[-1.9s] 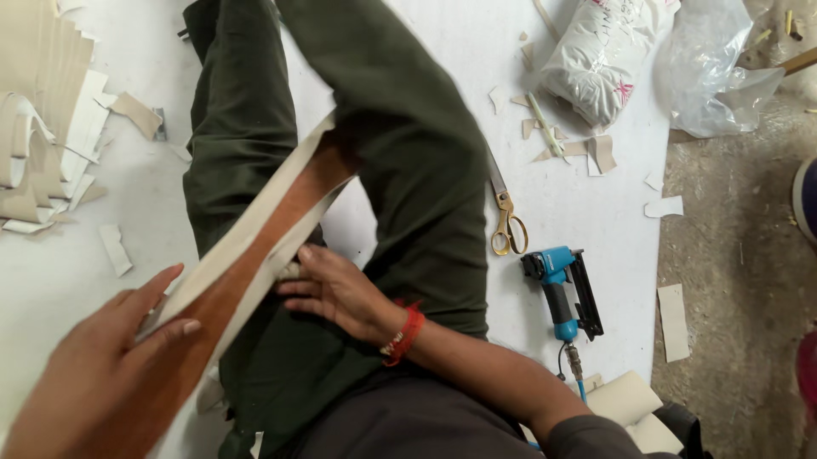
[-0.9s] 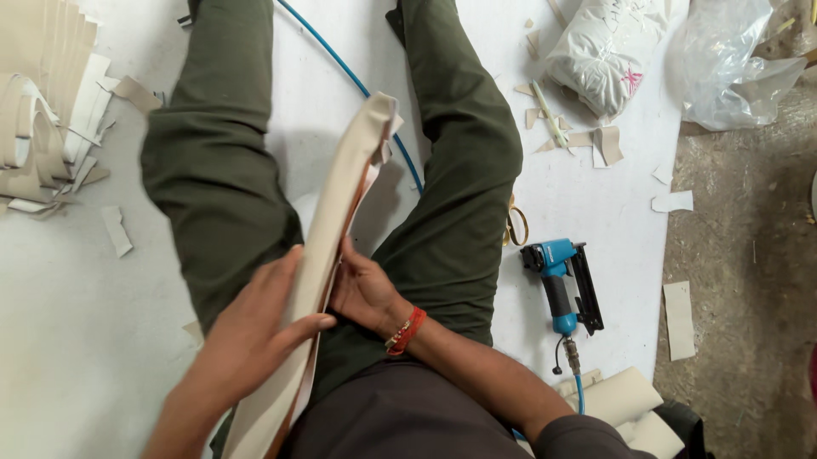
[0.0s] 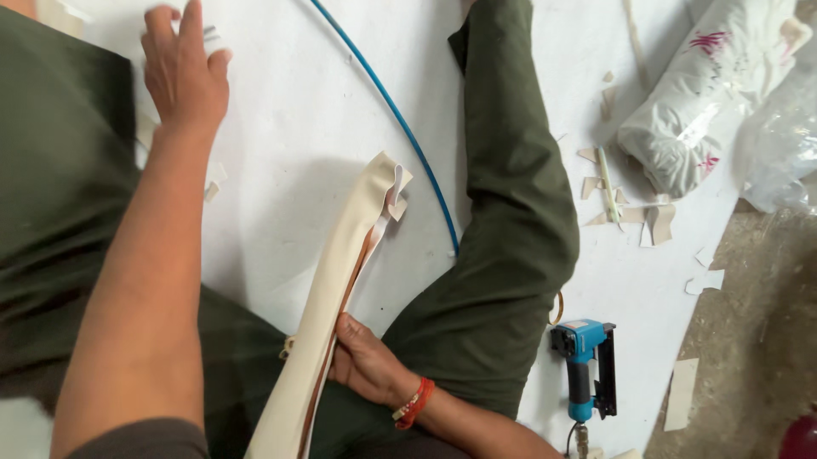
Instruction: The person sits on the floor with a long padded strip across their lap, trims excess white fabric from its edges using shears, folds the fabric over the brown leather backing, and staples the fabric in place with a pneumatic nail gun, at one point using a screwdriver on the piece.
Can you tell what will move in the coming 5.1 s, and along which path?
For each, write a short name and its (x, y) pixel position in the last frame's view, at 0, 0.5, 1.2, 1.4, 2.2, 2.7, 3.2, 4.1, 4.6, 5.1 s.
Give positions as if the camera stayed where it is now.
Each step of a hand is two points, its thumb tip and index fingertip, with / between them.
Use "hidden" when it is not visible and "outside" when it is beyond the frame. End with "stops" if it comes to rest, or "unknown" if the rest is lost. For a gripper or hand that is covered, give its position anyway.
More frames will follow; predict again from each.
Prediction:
long brown strip edged with cream fabric: (319, 325) (326, 340) (299, 384) (303, 387) (393, 435) (420, 393) (442, 395) (447, 391) (447, 386) (445, 383)
large brass-handled shears: (557, 306) (557, 306) (557, 306) (557, 306) (546, 278) (543, 405) (461, 417) (456, 403) (457, 398) (459, 390)
small strip of metal staples: (208, 34) (323, 214) hidden hidden hidden hidden hidden hidden hidden hidden
left hand: (226, 46)/outside (322, 225)/(321, 168) (314, 293)/(305, 233) (312, 315)/(304, 256) (393, 425)/(395, 349) (458, 342)/(453, 267) (462, 315)/(490, 302) (466, 304)/(476, 304) (468, 289)/(469, 286) (460, 291)/(458, 285)
right hand: (341, 316)/(308, 323) (341, 348)/(311, 353) (330, 359)/(317, 359) (371, 424)/(368, 385) (541, 324)/(545, 309) outside outside outside (471, 456)/outside (475, 449)/outside

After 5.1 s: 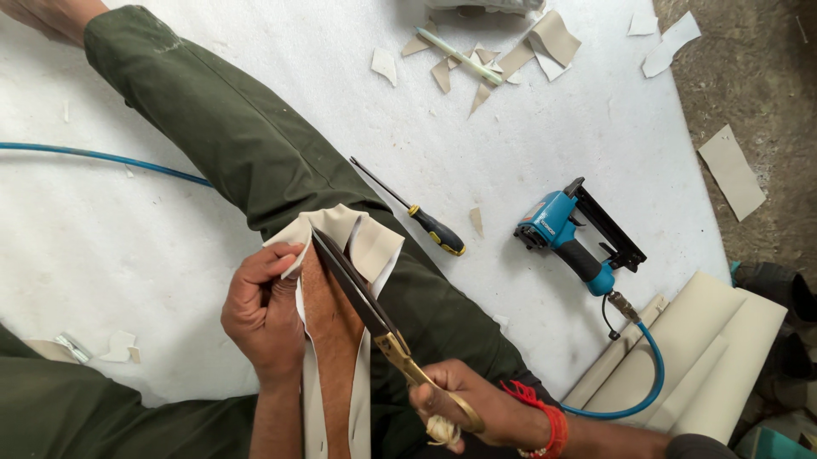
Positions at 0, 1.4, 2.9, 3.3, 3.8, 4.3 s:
large brass-handled shears: (387, 342) (401, 337) (383, 341) (381, 340) (389, 340) (402, 355)
left hand: (296, 265)/(290, 261) (308, 263)/(267, 229) (310, 252)/(313, 246) (311, 253)/(312, 247) (309, 245)/(298, 237) (303, 218)/(301, 223)
right hand: (419, 388)/(434, 417) (438, 389)/(448, 413) (399, 402)/(410, 412) (398, 404)/(410, 416) (417, 402)/(425, 419) (425, 404)/(437, 422)

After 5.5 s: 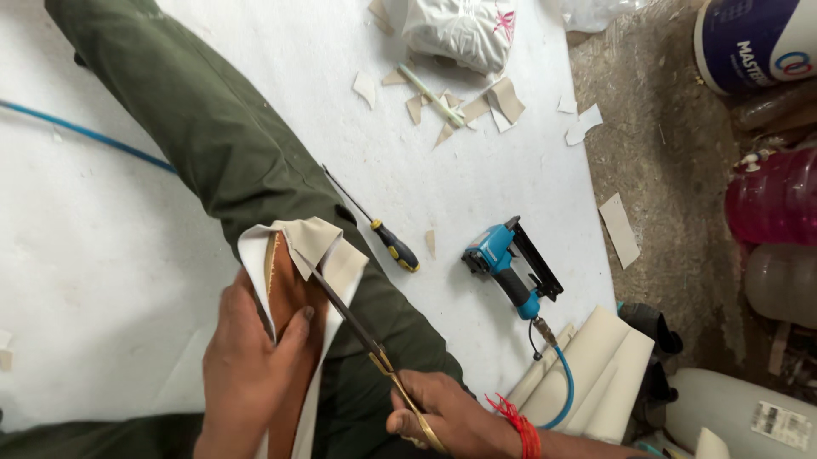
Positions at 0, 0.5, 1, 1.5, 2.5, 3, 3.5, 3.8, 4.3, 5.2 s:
long brown strip edged with cream fabric: (296, 357) (293, 378) (300, 382) (304, 383) (280, 399) (283, 397) (287, 393) stops
large brass-handled shears: (378, 357) (359, 362) (363, 358) (366, 358) (374, 373) (378, 361) (359, 366) (360, 366) (358, 375) (367, 364)
left hand: (305, 316)/(251, 262) (299, 332)/(245, 276) (307, 328)/(251, 273) (314, 328)/(251, 270) (273, 299)/(246, 242) (265, 278)/(274, 248) (266, 278)/(260, 248) (273, 275)/(262, 249) (276, 277)/(270, 250) (284, 282)/(270, 248)
right hand: (395, 419)/(416, 417) (352, 430)/(385, 413) (358, 418)/(388, 414) (361, 423)/(389, 416) (435, 363)/(438, 427) (436, 351)/(438, 409) (418, 377)/(406, 426) (418, 380)/(405, 428) (415, 392)/(407, 441) (423, 380)/(419, 430)

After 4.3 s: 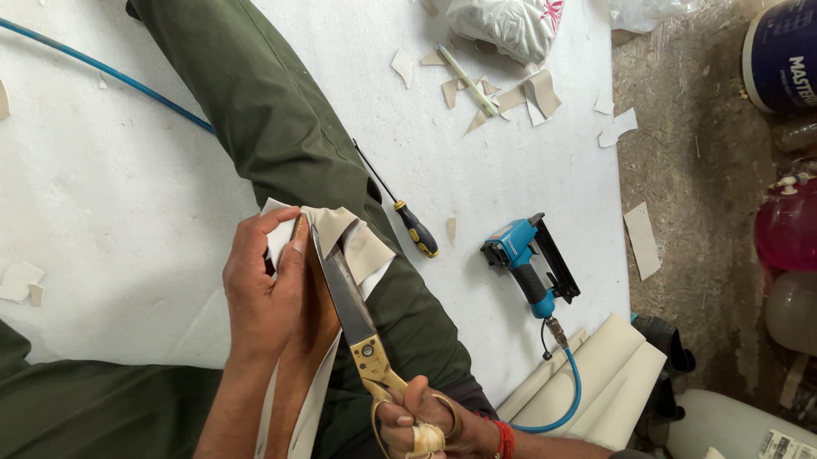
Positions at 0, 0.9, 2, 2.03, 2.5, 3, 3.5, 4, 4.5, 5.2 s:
large brass-handled shears: (366, 351) (376, 342) (381, 340) (382, 341) (387, 336) (381, 338) (427, 338) (421, 314) (417, 311) (416, 382)
left hand: (298, 241)/(294, 214) (304, 247)/(294, 212) (305, 246)/(305, 209) (305, 246)/(305, 207) (307, 247)/(307, 205) (306, 247)/(308, 207) (319, 253)/(310, 239) (310, 248)/(303, 236) (296, 249)/(288, 248) (286, 360)/(275, 305)
right hand: (422, 374)/(410, 421) (430, 364)/(422, 413) (443, 352)/(435, 408) (445, 349)/(438, 407) (449, 344)/(446, 400) (439, 358)/(436, 410) (491, 349)/(484, 399) (465, 346)/(486, 370) (453, 351)/(474, 365) (461, 433)/(474, 438)

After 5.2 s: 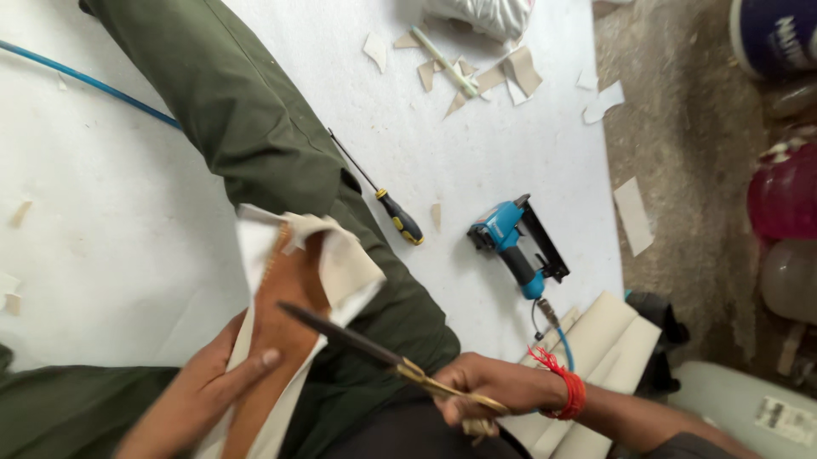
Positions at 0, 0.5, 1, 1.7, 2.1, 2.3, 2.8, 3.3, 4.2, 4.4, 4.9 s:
long brown strip edged with cream fabric: (278, 357) (120, 344) (213, 370) (194, 387) outside outside outside outside outside outside outside
large brass-handled shears: (403, 367) (466, 323) (441, 358) (448, 338) (364, 380) (302, 405) outside (260, 432) (257, 435) (249, 442) (244, 437)
left hand: (272, 353)/(260, 300) (281, 433)/(224, 393) (236, 360)/(163, 335) (196, 388)/(210, 323) (32, 388)/outside outside outside outside outside outside outside
right hand: (449, 414)/(464, 419) (522, 374)/(510, 387) (493, 404)/(489, 408) (487, 385)/(492, 369) (410, 429)/(440, 389) (346, 452)/(389, 400) outside/(295, 439) outside/(334, 434) outside/(333, 435) outside/(327, 440) outside/(322, 437)

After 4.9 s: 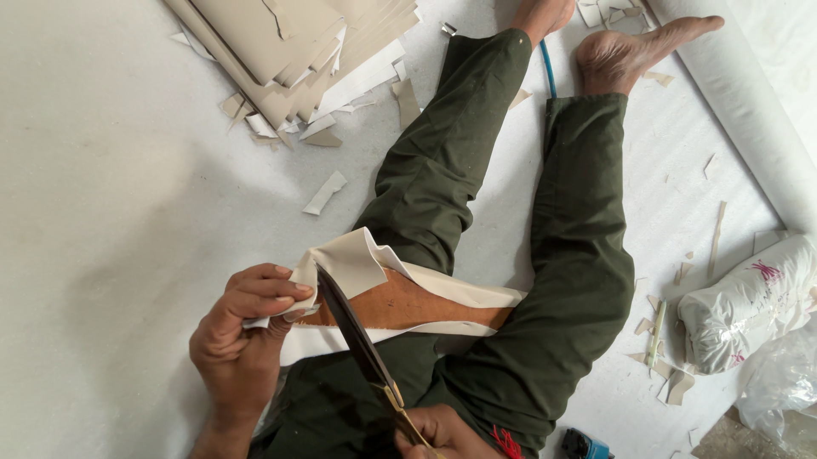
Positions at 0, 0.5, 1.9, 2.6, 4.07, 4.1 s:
large brass-handled shears: (388, 390) (391, 386) (407, 382) (419, 364) (436, 340) (436, 340)
left hand: (302, 302)/(287, 307) (300, 303)/(286, 306) (354, 274)/(360, 264) (374, 280)/(380, 260) (376, 264)/(380, 252) (376, 263)/(381, 252)
right hand: (413, 448)/(426, 456) (410, 448)/(429, 453) (395, 458)/(429, 436) (403, 440)/(446, 414) (424, 404)/(471, 387) (425, 403)/(471, 386)

